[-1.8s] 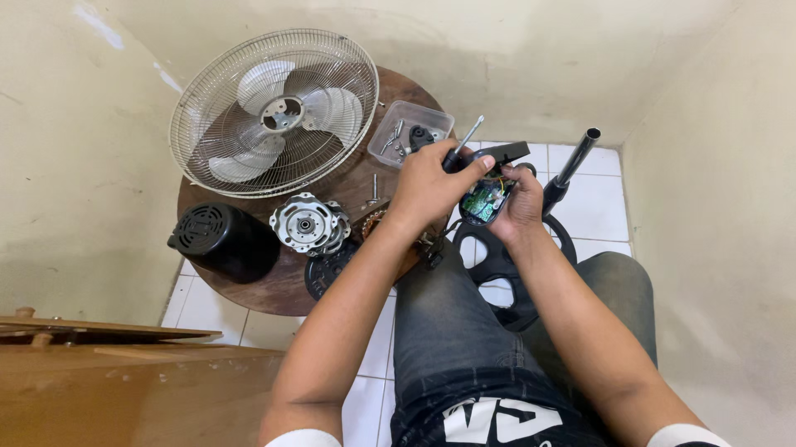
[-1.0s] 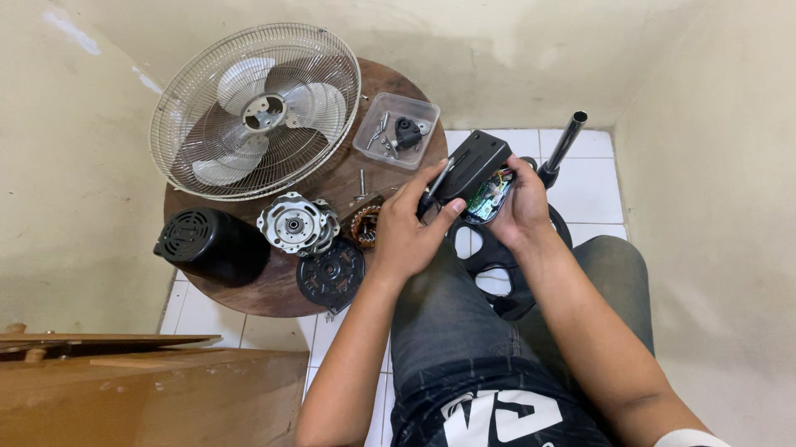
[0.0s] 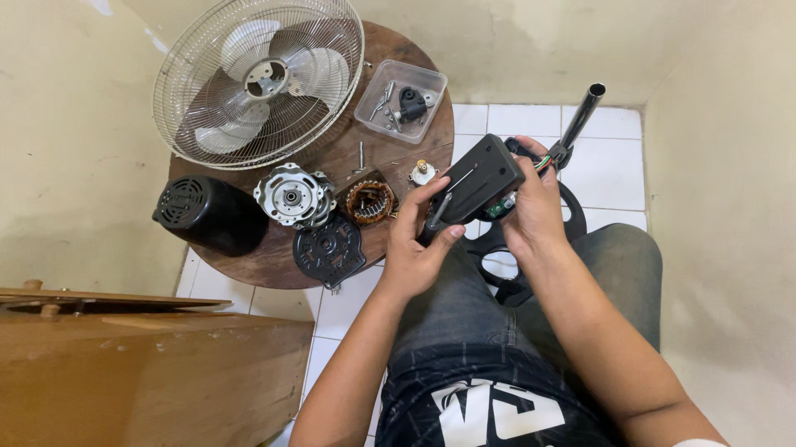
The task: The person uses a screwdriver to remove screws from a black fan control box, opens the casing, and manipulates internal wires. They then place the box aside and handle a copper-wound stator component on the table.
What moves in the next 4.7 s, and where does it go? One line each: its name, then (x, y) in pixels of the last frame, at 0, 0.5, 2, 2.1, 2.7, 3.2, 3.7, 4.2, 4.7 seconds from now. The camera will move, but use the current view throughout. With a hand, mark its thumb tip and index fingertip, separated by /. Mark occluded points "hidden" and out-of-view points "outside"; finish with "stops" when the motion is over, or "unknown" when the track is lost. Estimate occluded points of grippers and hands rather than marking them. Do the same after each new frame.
black-handled screwdriver: (444, 206) (411, 204) (419, 201) (421, 199) (423, 194) (422, 197) stops
black fan control box: (479, 186) (476, 171) stops
left hand: (463, 229)/(445, 181) (433, 211)/(425, 170) (440, 206)/(434, 166) (441, 204)/(436, 164) (443, 197)/(440, 162) (444, 204)/(438, 165) (447, 210)/(440, 173) (450, 217)/(442, 180) (457, 225)/(444, 180)
right hand: (514, 152)/(522, 135) (512, 179)/(516, 121) (483, 166)/(505, 125) (483, 170)/(506, 124) (491, 180)/(509, 123) (471, 188)/(506, 128) (458, 175)/(505, 128) stops

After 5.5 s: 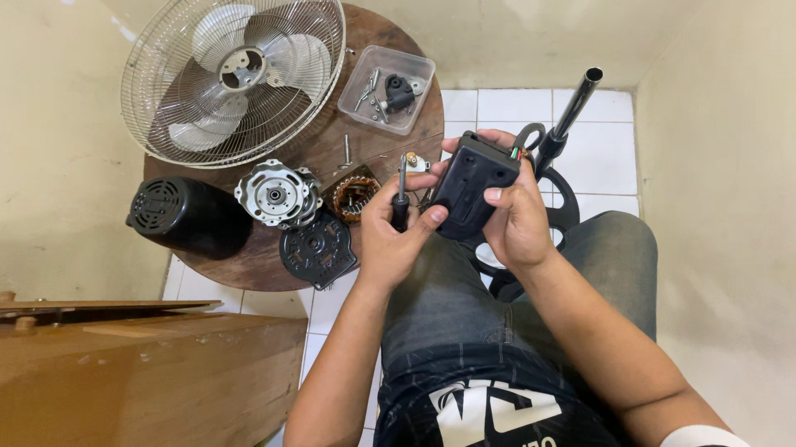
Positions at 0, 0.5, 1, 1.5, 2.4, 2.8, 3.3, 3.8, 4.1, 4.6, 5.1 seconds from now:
black-handled screwdriver: (400, 199) (410, 198) (426, 200) (428, 215) (416, 207) (417, 192) (446, 208) (447, 194) (442, 193) (441, 193) (429, 187)
black fan control box: (473, 186) (485, 187) (494, 186) (492, 203) (484, 194) (482, 186) (494, 170) (501, 160) stops
left hand: (447, 210)/(434, 183) (464, 217)/(443, 189) (476, 220)/(456, 192) (469, 237)/(455, 195) (460, 227)/(452, 191) (442, 199)/(429, 181) (446, 225)/(442, 197) (448, 210)/(444, 181) (443, 197)/(437, 187) (432, 190)/(433, 203) (432, 193)/(419, 187)
right hand: (485, 195)/(481, 134) (508, 173)/(487, 136) (496, 182)/(494, 145) (501, 211)/(494, 170) (487, 195)/(479, 158) (480, 180)/(492, 153) (501, 182)/(509, 139) (495, 178)/(514, 133) (481, 179)/(521, 131) (488, 168)/(523, 137) (484, 166)/(520, 135)

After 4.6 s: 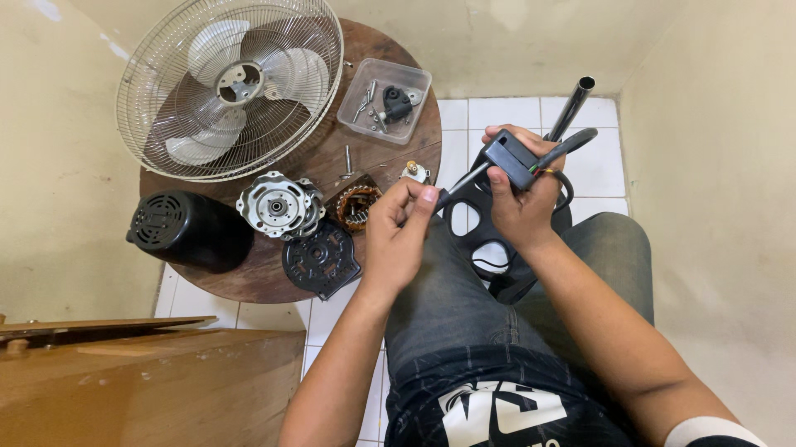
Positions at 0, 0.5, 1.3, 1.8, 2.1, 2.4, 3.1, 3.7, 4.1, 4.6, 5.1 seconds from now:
black-handled screwdriver: (444, 196) (436, 189) (461, 174) (467, 165) (467, 161) (465, 161) (473, 169) (452, 182) (448, 188) (444, 189) (449, 185)
left hand: (435, 193)/(436, 206) (439, 195)/(425, 189) (456, 177)/(450, 170) (475, 172)/(457, 154) (471, 164)/(456, 144) (473, 176)/(454, 157) (475, 178)/(462, 148) (458, 181)/(446, 183) (448, 191)/(435, 188) (456, 193)/(441, 179) (457, 194)/(437, 185)
right hand: (490, 171)/(523, 140) (485, 169)/(520, 138) (514, 154)/(505, 135) (507, 137)/(504, 138) (508, 134)/(505, 138) (507, 135)/(507, 137) (513, 138)/(520, 129) (500, 151)/(519, 132) (494, 158)/(515, 131) (484, 156)/(507, 128) (493, 153)/(513, 126)

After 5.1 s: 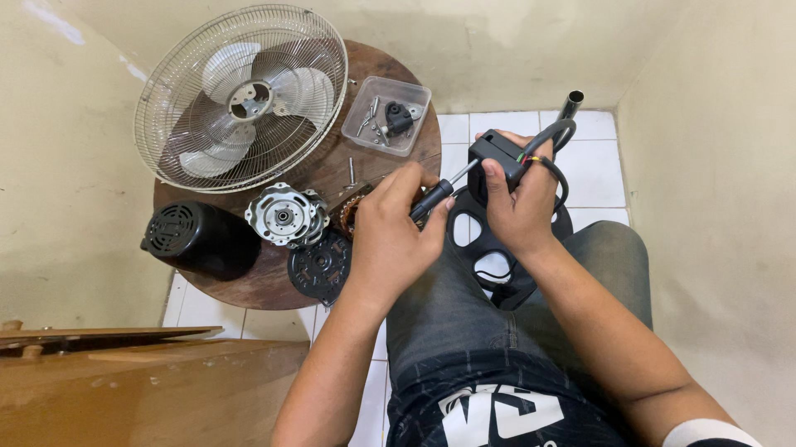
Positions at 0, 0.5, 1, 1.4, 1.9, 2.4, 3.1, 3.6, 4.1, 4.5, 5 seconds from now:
black-handled screwdriver: (442, 190) (443, 188) (443, 182) (449, 179) (442, 180) (447, 181) (445, 181) (458, 171) (448, 181) (442, 183) (434, 186)
black fan control box: (496, 165) (498, 164) (495, 164) (498, 163) (497, 165) (499, 168) (498, 169) (501, 168) (496, 174) (490, 178) (479, 180)
left hand: (449, 199)/(430, 190) (458, 195)/(437, 191) (448, 183)/(435, 178) (459, 178)/(438, 183) (451, 180)/(434, 188) (456, 183)/(443, 185) (450, 176)/(444, 180) (458, 189)/(462, 169) (459, 187)/(441, 194) (455, 191)/(436, 196) (442, 199)/(422, 198)
right hand: (485, 160)/(504, 135) (486, 156)/(507, 135) (487, 150)/(505, 137) (489, 149)/(509, 137) (488, 149)/(508, 137) (492, 152)/(509, 142) (493, 152)/(507, 144) (497, 149)/(513, 140) (487, 155)/(503, 146) (481, 154)/(494, 149) (470, 157)/(486, 149)

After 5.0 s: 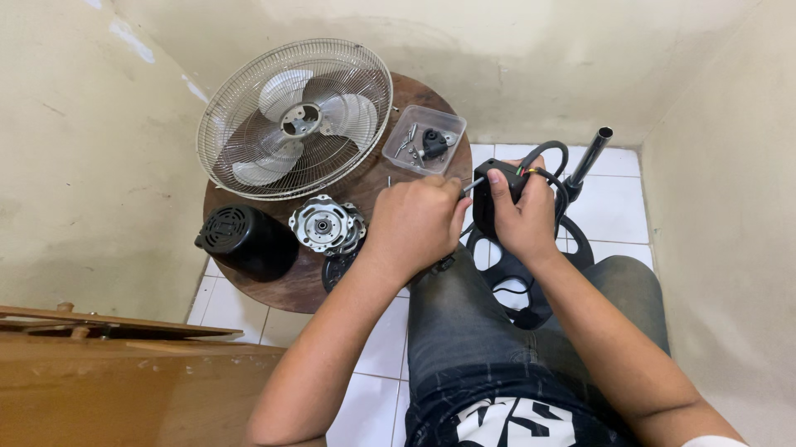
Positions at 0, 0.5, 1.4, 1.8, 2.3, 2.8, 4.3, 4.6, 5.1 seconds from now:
black-handled screwdriver: (460, 192) (456, 189) (459, 185) (461, 183) (467, 178) (468, 188) (482, 194) (476, 193) (468, 191)
black fan control box: (499, 194) (498, 186) (504, 185) (510, 177) (511, 175) (509, 183) (518, 190) (523, 190) (505, 211)
left hand: (467, 204)/(449, 203) (464, 198)/(444, 203) (468, 187)/(456, 184) (472, 191)/(449, 196) (467, 191)/(449, 182) (478, 187)/(467, 194) (473, 216)/(477, 196) (464, 208)/(472, 189) (489, 204)/(479, 190)
right hand: (492, 172)/(506, 167) (490, 165)/(509, 160) (506, 164)/(519, 157) (506, 158)/(522, 148) (511, 155)/(524, 146) (500, 169)/(521, 155) (511, 176)/(530, 166) (511, 175)/(532, 164) (490, 224)/(502, 186)

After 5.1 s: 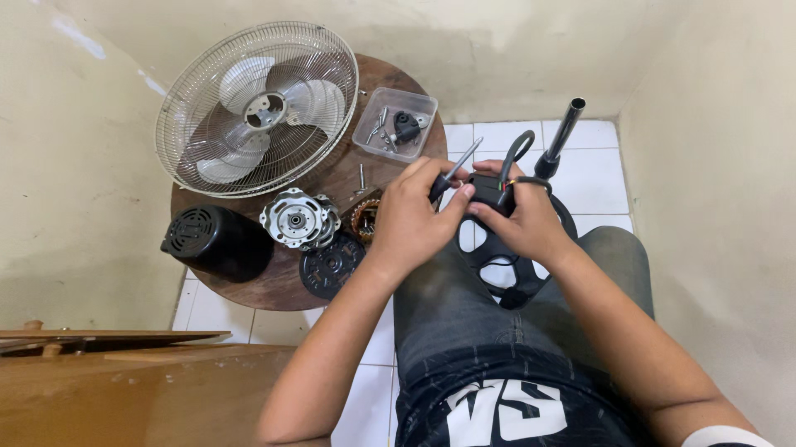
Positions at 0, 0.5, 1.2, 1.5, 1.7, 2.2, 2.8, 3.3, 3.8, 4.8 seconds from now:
black-handled screwdriver: (448, 176) (496, 189) (487, 183) (466, 173) (459, 182) (449, 166) (450, 162) (449, 174) (448, 189) (450, 194)
black fan control box: (488, 195) (499, 212) (502, 213) (499, 201) (497, 190) (474, 173) (470, 168) (468, 172) (467, 187) (465, 191)
left hand: (470, 190)/(460, 175) (501, 200)/(491, 192) (502, 196)/(506, 195) (486, 187)/(483, 168) (508, 213)/(478, 162) (489, 197)/(458, 144) (483, 194)/(459, 130) (474, 202)/(459, 141) (481, 213)/(461, 155) (478, 219)/(455, 159)
right hand: (473, 209)/(483, 168) (493, 213)/(492, 151) (484, 238)/(481, 188) (486, 229)/(495, 158) (526, 195)/(499, 146) (514, 181)/(482, 192) (509, 175)/(520, 150) (520, 184)/(527, 176) (519, 192)/(522, 180) (518, 195)/(521, 184)

